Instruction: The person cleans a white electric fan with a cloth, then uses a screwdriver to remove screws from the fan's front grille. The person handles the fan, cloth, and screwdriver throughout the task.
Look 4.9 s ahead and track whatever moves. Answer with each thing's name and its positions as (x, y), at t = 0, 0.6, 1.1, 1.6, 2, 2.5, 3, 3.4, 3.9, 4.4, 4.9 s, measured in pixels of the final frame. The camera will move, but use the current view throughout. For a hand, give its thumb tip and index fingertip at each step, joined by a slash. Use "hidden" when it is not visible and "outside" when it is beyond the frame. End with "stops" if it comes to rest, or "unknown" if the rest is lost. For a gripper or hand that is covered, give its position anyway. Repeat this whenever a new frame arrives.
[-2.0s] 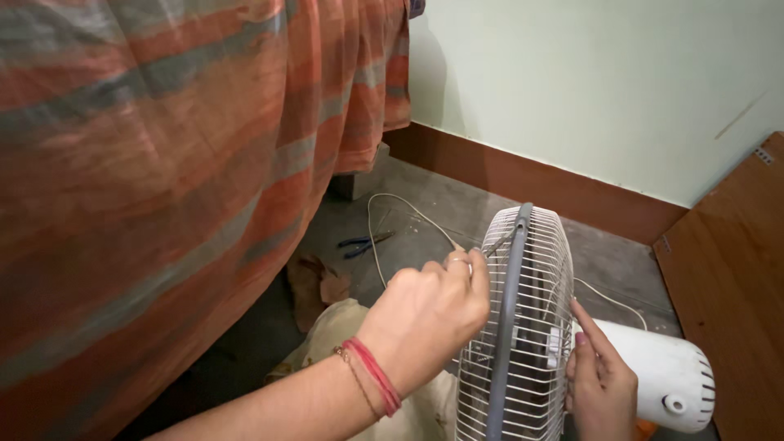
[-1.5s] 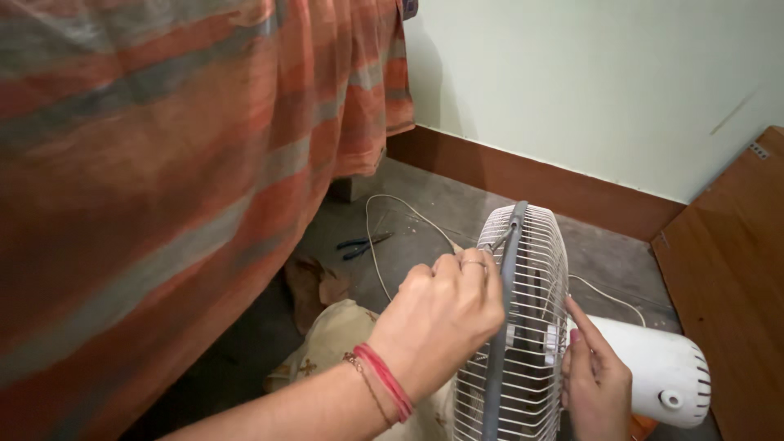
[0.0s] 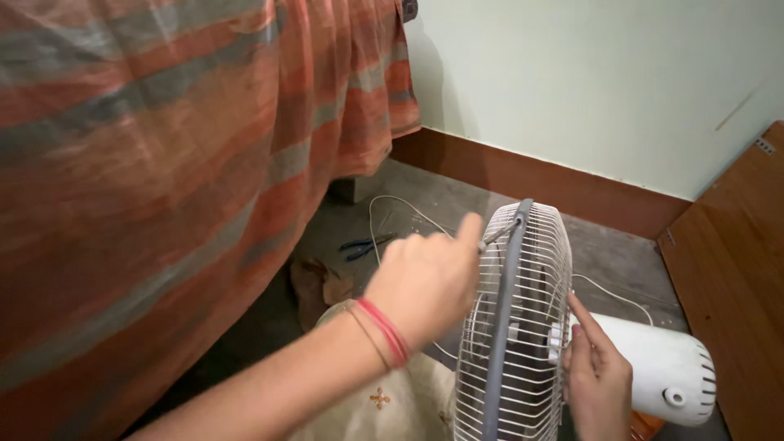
green-handled screwdriver: (472, 251) (480, 269) (480, 271) (488, 274) (487, 276) (487, 278) (468, 319) (473, 275) (488, 239) (492, 237) (497, 230)
white electric fan: (550, 341) (550, 339) (552, 339) (549, 340) (550, 337) (552, 338) (561, 334) (568, 318) stops
left hand: (462, 266)/(463, 244) (484, 282)/(468, 286) (471, 265)/(479, 294) (478, 265)/(495, 300) (501, 281)/(481, 288) (478, 269)/(497, 295) (454, 314)/(476, 314) (464, 298)/(468, 268) (471, 268)/(479, 242) (484, 263)/(483, 239) (481, 270)/(495, 231)
right hand: (574, 333)/(569, 299) (574, 332)/(572, 300) (575, 334)/(571, 301) (572, 336)/(570, 303) (568, 340)/(566, 307) (571, 343)/(568, 310) (584, 336)/(585, 305) (594, 300)/(594, 271) (598, 300)/(591, 277) stops

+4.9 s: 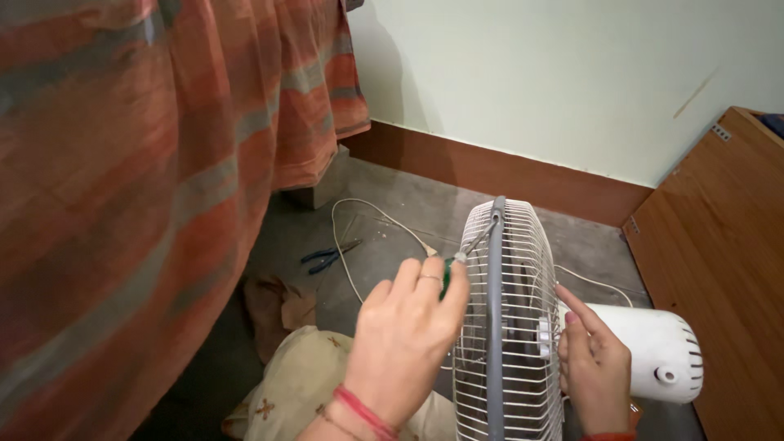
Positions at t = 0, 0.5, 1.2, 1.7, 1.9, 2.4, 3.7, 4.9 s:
green-handled screwdriver: (456, 261) (455, 254) (468, 257) (453, 249) (452, 240) (441, 230) (442, 233) (445, 239)
white electric fan: (539, 334) (535, 334) (533, 342) (533, 343) (527, 344) (511, 340) (515, 340) (517, 340)
left hand: (440, 309)/(454, 263) (445, 300)/(446, 265) (458, 291)/(451, 267) (455, 261)/(428, 232) (429, 262)/(425, 230) (424, 259)/(421, 255) (449, 250)/(413, 214) (435, 251)/(421, 256)
right hand: (569, 318)/(559, 291) (564, 317)/(553, 290) (559, 318)/(548, 291) (558, 321)/(549, 291) (552, 322)/(543, 291) (529, 301)/(522, 279) (534, 302)/(528, 279) (536, 304)/(530, 281)

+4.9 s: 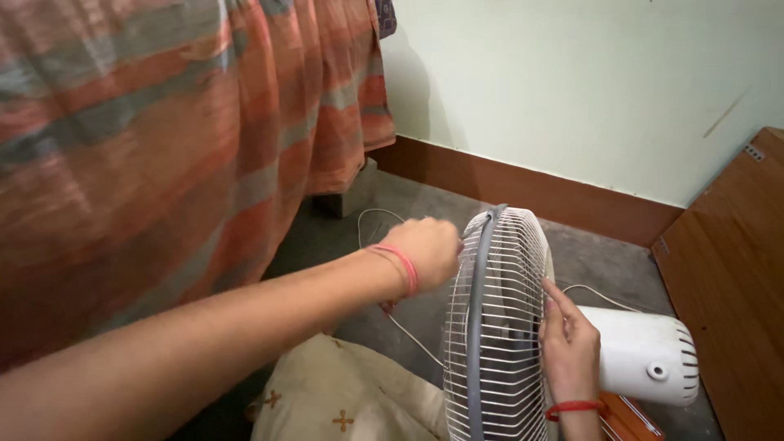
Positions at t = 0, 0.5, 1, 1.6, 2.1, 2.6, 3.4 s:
green-handled screwdriver: (463, 239) (379, 315) (406, 292) (437, 266) (448, 237) (450, 239) (468, 232)
left hand: (454, 249)/(441, 254) (427, 308)/(436, 330) (454, 348)/(459, 352) (428, 289)/(429, 265) (423, 280)/(440, 234) (429, 277)/(446, 234) (453, 263)/(454, 239)
right hand: (549, 304)/(544, 283) (556, 314)/(553, 290) (565, 332)/(561, 306) (553, 308)/(547, 285) (555, 303)/(548, 282) stops

